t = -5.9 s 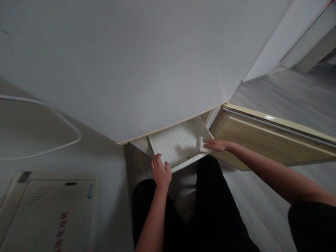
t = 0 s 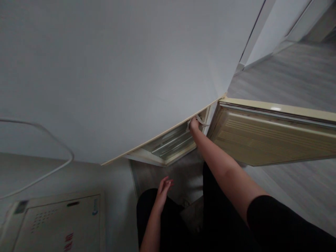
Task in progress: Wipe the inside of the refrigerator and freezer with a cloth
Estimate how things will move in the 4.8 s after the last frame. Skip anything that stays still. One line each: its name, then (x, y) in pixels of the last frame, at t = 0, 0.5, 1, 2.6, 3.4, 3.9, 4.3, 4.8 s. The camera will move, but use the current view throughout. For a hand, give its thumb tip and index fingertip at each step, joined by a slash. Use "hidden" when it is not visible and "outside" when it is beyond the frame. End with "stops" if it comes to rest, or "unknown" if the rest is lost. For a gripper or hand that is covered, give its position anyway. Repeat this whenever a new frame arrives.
white cloth: hidden (174, 146) (191, 150) hidden (184, 139) (165, 154) (190, 143) (168, 156)
white ribbed freezer drawer: (172, 146) (172, 146) (176, 144) (185, 150) (182, 153) (184, 151) (182, 153) (184, 150)

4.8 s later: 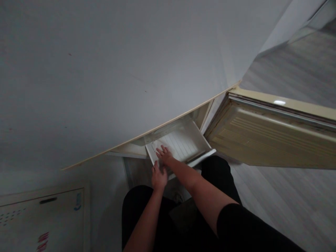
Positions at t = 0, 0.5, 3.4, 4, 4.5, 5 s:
white cloth: (162, 151) (189, 141) (153, 159) hidden hidden (188, 159)
right hand: (163, 166)/(157, 154) (191, 148)/(184, 137) (150, 159)/(152, 154) unknown

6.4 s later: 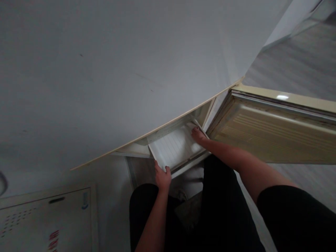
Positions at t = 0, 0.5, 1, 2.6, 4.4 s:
white cloth: (193, 130) (198, 139) (204, 150) (167, 177) (191, 146)
white ribbed freezer drawer: (177, 147) (178, 148) (178, 145) hidden (172, 139)

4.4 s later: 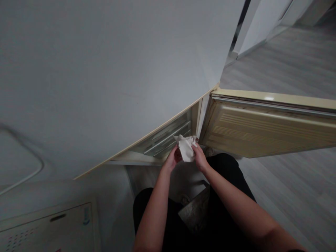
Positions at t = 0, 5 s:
white cloth: (186, 148) (156, 150)
left hand: (175, 145)/(179, 146) (175, 185)/(174, 178)
right hand: (192, 145)/(189, 142) (155, 138)/(148, 142)

